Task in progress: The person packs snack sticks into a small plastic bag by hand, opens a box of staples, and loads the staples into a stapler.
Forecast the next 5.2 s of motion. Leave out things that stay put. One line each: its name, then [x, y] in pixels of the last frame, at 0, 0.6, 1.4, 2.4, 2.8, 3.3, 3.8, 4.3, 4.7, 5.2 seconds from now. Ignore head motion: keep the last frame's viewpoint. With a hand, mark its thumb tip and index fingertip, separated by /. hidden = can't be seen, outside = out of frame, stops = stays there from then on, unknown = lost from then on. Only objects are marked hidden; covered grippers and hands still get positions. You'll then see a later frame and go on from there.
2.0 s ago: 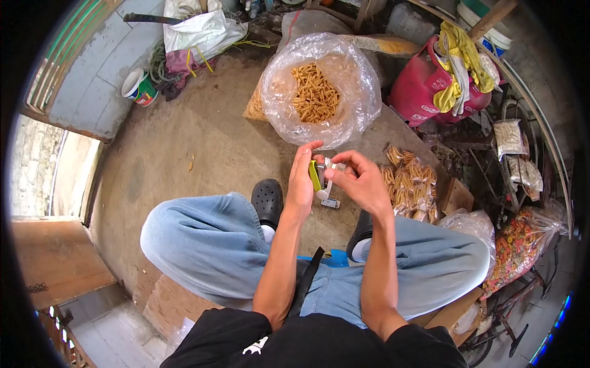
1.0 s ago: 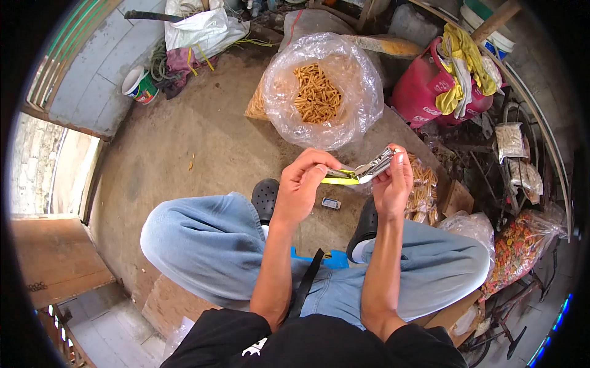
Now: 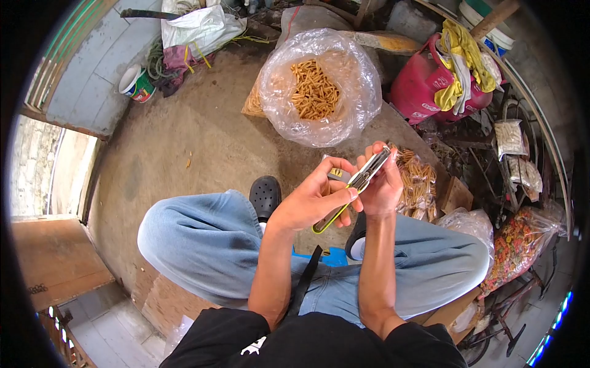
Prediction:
green and white stapler: [352, 189] [346, 193] [352, 189] [340, 180] [338, 183] [338, 186] [338, 184] [314, 173] [295, 164] [302, 168]
left hand: [354, 191]/[354, 172] [338, 191]/[357, 180] [363, 183]/[364, 186] [350, 170]/[351, 177] [342, 169]/[352, 179] [348, 177]/[351, 183] [350, 177]/[347, 180] [323, 162]/[324, 166] [300, 150]/[303, 155] [309, 155]/[312, 160]
right hand: [396, 150]/[375, 150] [387, 171]/[377, 154] [399, 146]/[372, 149] [402, 150]/[402, 139] [402, 153]/[402, 139] [402, 154]/[405, 144] [398, 158]/[401, 140] [413, 148]/[416, 139] [329, 187]/[330, 183] [312, 208]/[316, 204]

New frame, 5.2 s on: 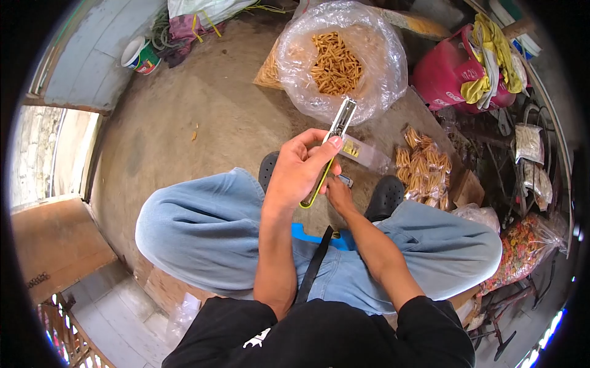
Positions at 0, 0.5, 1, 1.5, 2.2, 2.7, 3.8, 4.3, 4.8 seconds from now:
green and white stapler: [329, 152] [334, 158] [351, 162] [354, 166] [334, 153] [337, 155] [333, 155] [337, 155] [365, 174]
left hand: [338, 138]/[339, 143] [345, 143]/[345, 148] [364, 150]/[360, 156] [370, 155]/[366, 160] [344, 141]/[344, 145] [347, 143]/[347, 146] [343, 142]/[344, 147] [348, 144]/[348, 149] [378, 166]/[374, 167]
right hand: [325, 189]/[329, 184] [347, 147]/[350, 148] [407, 131]/[402, 121] [398, 142]/[405, 126] [347, 170]/[349, 165] [345, 175]/[345, 172] [349, 171]/[347, 168] [360, 139]/[360, 135] [415, 151]/[415, 139]

